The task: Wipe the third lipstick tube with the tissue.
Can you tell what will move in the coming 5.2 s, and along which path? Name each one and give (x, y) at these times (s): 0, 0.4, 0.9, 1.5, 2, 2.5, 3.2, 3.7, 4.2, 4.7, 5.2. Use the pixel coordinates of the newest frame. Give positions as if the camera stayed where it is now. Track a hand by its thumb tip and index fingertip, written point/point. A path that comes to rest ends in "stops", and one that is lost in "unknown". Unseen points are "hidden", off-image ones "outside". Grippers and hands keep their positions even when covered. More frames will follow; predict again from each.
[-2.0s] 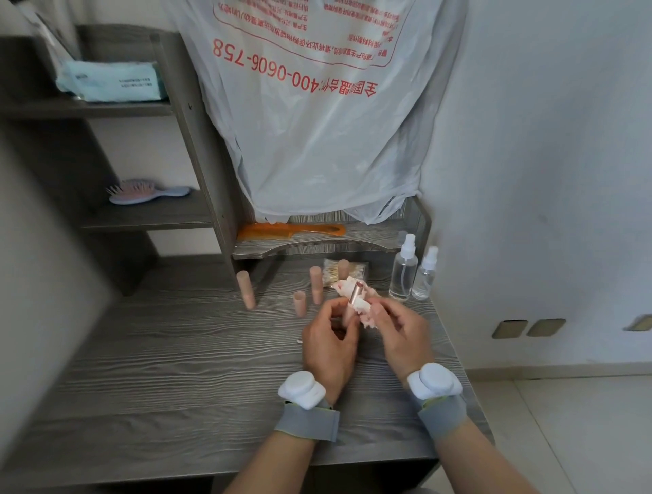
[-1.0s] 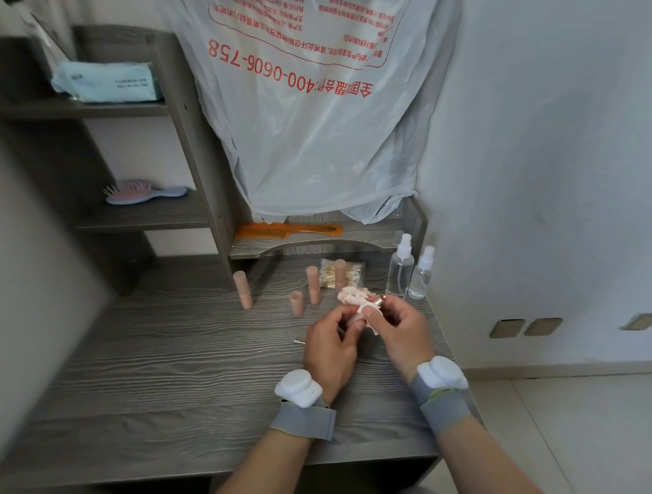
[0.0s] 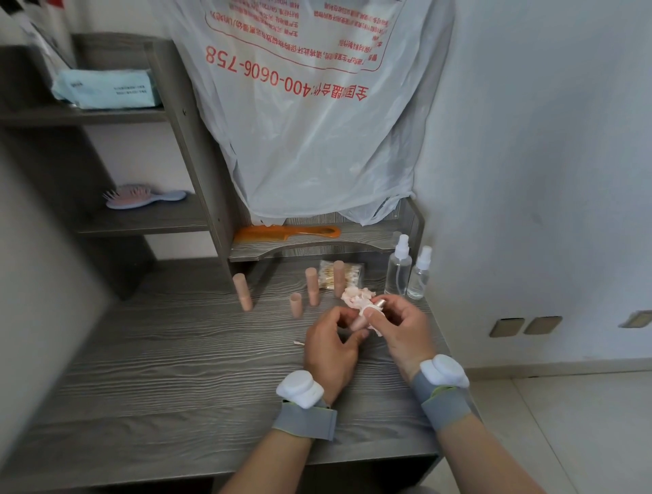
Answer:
open pink lipstick tube: (363, 319) (362, 321) (362, 322) (361, 321) (362, 321) (362, 321) (358, 324) (357, 324) (351, 316) stops
pink-stained white tissue: (361, 301) (360, 303) (360, 303) (361, 304) (361, 304) (363, 302) (359, 305) (359, 305) (374, 298) (369, 326) (377, 320)
left hand: (367, 330)/(361, 321) (371, 329)/(359, 323) (369, 330)/(358, 324) (365, 325)/(366, 318) (365, 326)/(367, 319) (369, 326)/(367, 317) (365, 328)/(360, 317) (360, 326)/(360, 316) (354, 321)/(353, 307) stops
right hand: (365, 311)/(369, 305) (365, 313)/(369, 307) (364, 313)/(368, 307) (365, 314)/(370, 305) (365, 315)/(370, 305) (366, 315)/(371, 306) (362, 316)/(368, 307) (363, 315)/(367, 308) (383, 297)/(383, 293) (367, 308)/(368, 310) (378, 309)/(377, 301)

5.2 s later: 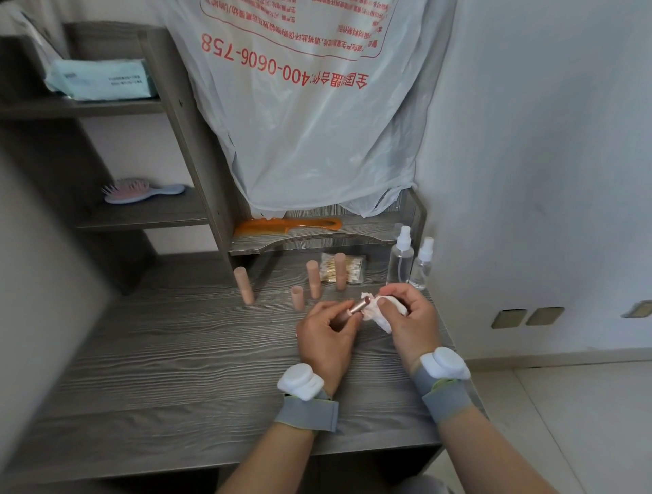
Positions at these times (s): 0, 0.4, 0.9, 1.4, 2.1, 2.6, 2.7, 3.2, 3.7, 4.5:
pink-stained white tissue: (379, 312) (377, 314) (372, 316) (371, 317) (368, 319) (371, 316) stops
left hand: (359, 314)/(354, 297) (360, 318)/(357, 306) (356, 318)/(355, 307) (354, 317)/(357, 304) (348, 313)/(356, 308) (343, 315)/(355, 312) (343, 315)/(355, 312) (349, 319)/(357, 311) (351, 313)/(352, 301) (354, 319)/(355, 308)
right hand: (380, 301)/(379, 293) (373, 303)/(374, 295) (369, 305)/(366, 295) (373, 306)/(370, 294) (368, 309)/(364, 299) (367, 310)/(362, 303) (368, 311)/(362, 304) (368, 309)/(364, 303) (372, 310)/(367, 300) (364, 307)/(369, 300)

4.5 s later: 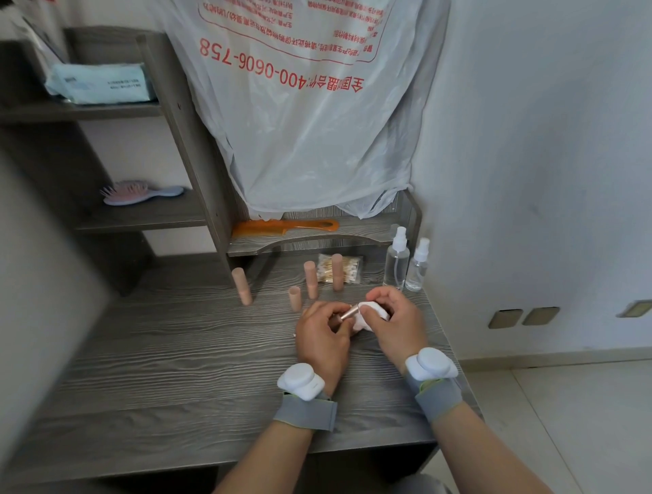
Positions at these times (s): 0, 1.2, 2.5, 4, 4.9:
open pink lipstick tube: (344, 316) (336, 301) (348, 309) (353, 303) (353, 304)
left hand: (351, 319)/(352, 308) (340, 302)/(342, 294) (355, 315)/(350, 294) (354, 314)/(351, 301) (356, 312)/(351, 300)
right hand: (361, 307)/(365, 301) (377, 300)/(372, 292) (369, 299)/(365, 300) (359, 306)/(364, 298) (362, 305)/(365, 303)

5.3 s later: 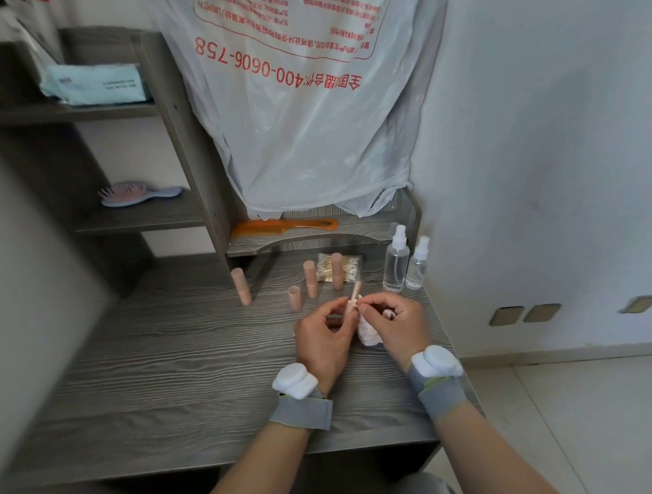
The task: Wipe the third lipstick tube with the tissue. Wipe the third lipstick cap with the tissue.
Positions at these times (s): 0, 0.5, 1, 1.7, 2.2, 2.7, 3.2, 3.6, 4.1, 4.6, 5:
open pink lipstick tube: (352, 301) (352, 304) (351, 306) (352, 305) (353, 306) (352, 304) (355, 305) (323, 303) (321, 305) stops
left hand: (356, 311)/(351, 296) (358, 312)/(354, 297) (360, 315)/(355, 295) (352, 316)/(349, 293) (352, 314)/(351, 294) (355, 316)/(352, 291) (359, 316)/(359, 298) (330, 307)/(323, 294) (327, 314)/(322, 299) (295, 301)/(279, 282) (300, 300)/(298, 291)

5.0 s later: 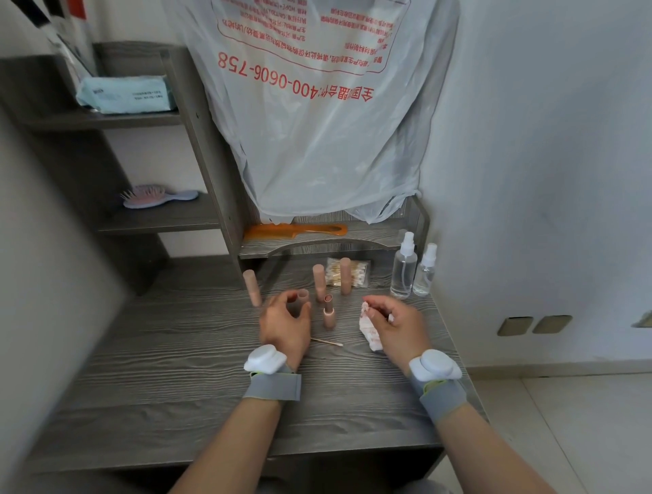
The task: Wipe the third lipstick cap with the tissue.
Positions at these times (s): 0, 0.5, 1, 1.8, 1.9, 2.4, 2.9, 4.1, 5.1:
pink-stained white tissue: (370, 328) (370, 327) (370, 337) (366, 345) stops
pink lipstick cap: (303, 298) (295, 307) (325, 330) (337, 331) (336, 331) (340, 334) stops
left hand: (309, 303)/(307, 294) (302, 308)/(297, 302) (332, 332)/(328, 316) (340, 336)/(336, 321) (336, 338)/(335, 321) (338, 334)/(337, 321) (337, 330)/(341, 326) (337, 331)/(336, 323) (331, 325)/(334, 319)
right hand: (367, 310)/(361, 299) (371, 306)/(365, 307) (366, 311)/(359, 311) (352, 326)/(351, 323) (350, 330)/(346, 326) (355, 333)/(353, 329) (357, 332)/(361, 324) (353, 337)/(359, 333) (354, 337)/(360, 332)

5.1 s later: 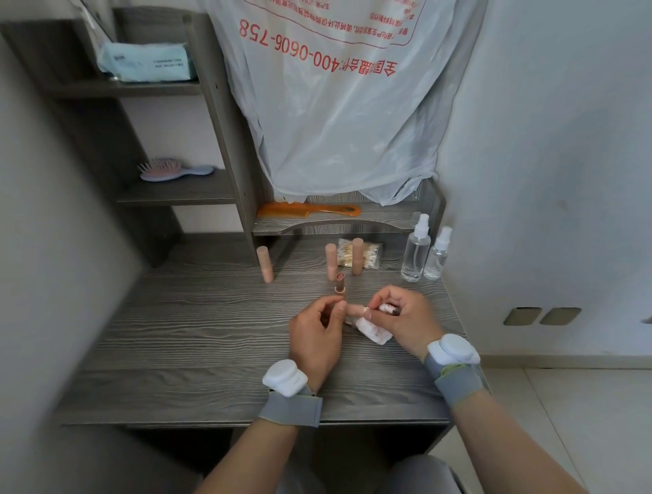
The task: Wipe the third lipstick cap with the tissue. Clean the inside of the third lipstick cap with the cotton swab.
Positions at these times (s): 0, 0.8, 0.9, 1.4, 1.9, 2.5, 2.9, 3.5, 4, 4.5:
pink-stained white tissue: (374, 327) (374, 321) (376, 317) (377, 300) (392, 300) stops
pink lipstick cap: (354, 310) (339, 305) (332, 301) (311, 300) (298, 302) (300, 300) (303, 299) (311, 294) (318, 296) (322, 299)
cotton swab: hidden (340, 323) (340, 323) (340, 323) (324, 319) (329, 311) (328, 310) (328, 314) (331, 316) (334, 315)
left hand: (342, 302)/(345, 297) (340, 313)/(341, 300) (333, 303)/(332, 294) (308, 297)/(293, 283) (292, 299)/(280, 283) (297, 298)/(286, 283) (299, 298)/(291, 284) (320, 301)/(299, 278) (318, 298)/(307, 284) (323, 302)/(314, 289)
right hand: (364, 316)/(371, 310) (369, 307)/(372, 302) (374, 303)/(375, 300) (388, 292)/(390, 276) (335, 320)/(338, 313) (351, 307)/(348, 312) (341, 314)/(339, 316) (334, 319)/(333, 319) (337, 324)/(329, 313) (338, 318)/(337, 321)

